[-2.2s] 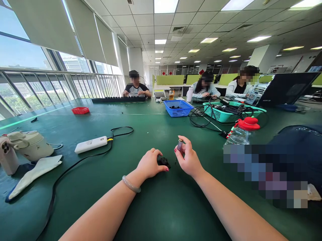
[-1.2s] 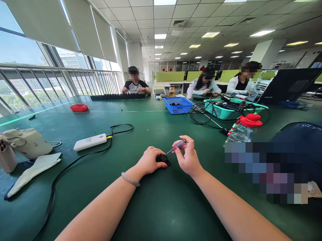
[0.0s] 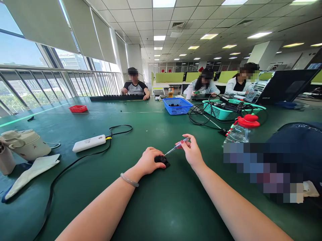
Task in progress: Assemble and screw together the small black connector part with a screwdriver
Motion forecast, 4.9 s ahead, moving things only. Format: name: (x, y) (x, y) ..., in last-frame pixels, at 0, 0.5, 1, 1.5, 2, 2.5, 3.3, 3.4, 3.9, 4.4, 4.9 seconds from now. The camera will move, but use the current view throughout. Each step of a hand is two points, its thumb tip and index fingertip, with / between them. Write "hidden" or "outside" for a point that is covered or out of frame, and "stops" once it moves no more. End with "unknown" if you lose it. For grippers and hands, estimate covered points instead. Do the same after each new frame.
clear-handled screwdriver: (177, 147) (178, 147) (176, 146) (176, 149) (178, 147) (174, 147) (173, 148) (170, 149) (177, 148) stops
right hand: (180, 139)/(182, 137) (181, 139)/(183, 138) (178, 141)/(180, 138) (179, 145)/(181, 141) (181, 140)/(183, 136) (177, 145)/(177, 138) (174, 146)/(173, 141) (171, 149)/(168, 144) (180, 139)/(183, 139) (177, 140)/(180, 140) (178, 142)/(181, 140)

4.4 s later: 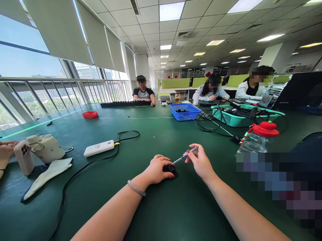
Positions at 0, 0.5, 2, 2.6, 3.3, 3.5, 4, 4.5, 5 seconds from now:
right hand: (186, 149)/(189, 148) (187, 150)/(190, 149) (183, 154)/(184, 148) (188, 152)/(192, 151) (190, 152)/(195, 153) (190, 152)/(195, 153) (187, 154)/(189, 152) stops

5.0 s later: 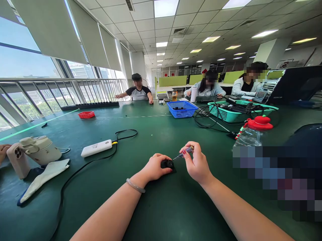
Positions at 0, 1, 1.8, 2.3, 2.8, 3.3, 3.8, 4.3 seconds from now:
right hand: (185, 150)/(185, 147) (184, 147)/(187, 147) (186, 144)/(190, 146) (177, 151)/(179, 154) (184, 145)/(189, 141) (184, 145)/(188, 144) (182, 147)/(187, 146) (186, 144)/(191, 147)

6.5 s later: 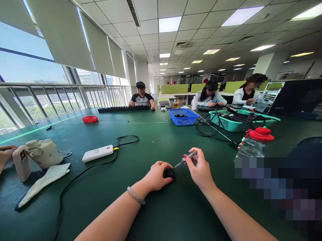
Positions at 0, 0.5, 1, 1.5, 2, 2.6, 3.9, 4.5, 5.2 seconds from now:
right hand: (185, 155)/(189, 153) (188, 154)/(191, 152) (179, 161)/(180, 156) (186, 153)/(190, 156) (185, 155)/(193, 157) (186, 153)/(191, 156) (189, 156)/(195, 159) stops

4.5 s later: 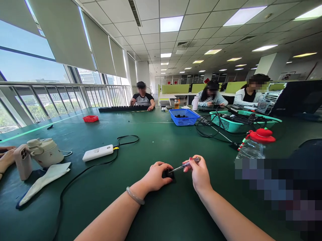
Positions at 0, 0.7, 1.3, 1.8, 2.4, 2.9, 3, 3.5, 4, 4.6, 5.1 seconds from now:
right hand: (188, 155)/(193, 158) (189, 155)/(194, 158) (187, 154)/(190, 158) (188, 154)/(193, 158) (188, 154)/(194, 158) (187, 155)/(191, 157) (184, 157)/(188, 158) (185, 154)/(190, 157) (189, 155)/(195, 158) (188, 155)/(192, 157) (182, 162)/(185, 161)

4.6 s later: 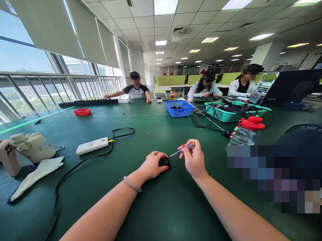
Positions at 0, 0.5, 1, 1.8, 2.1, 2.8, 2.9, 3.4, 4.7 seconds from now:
right hand: (182, 144)/(186, 146) (176, 151)/(179, 150) (184, 141)/(189, 145) (176, 148)/(180, 149) (177, 148)/(180, 148) (182, 143)/(187, 146) (182, 143)/(188, 147) (185, 146)/(190, 148) (187, 148)/(193, 150)

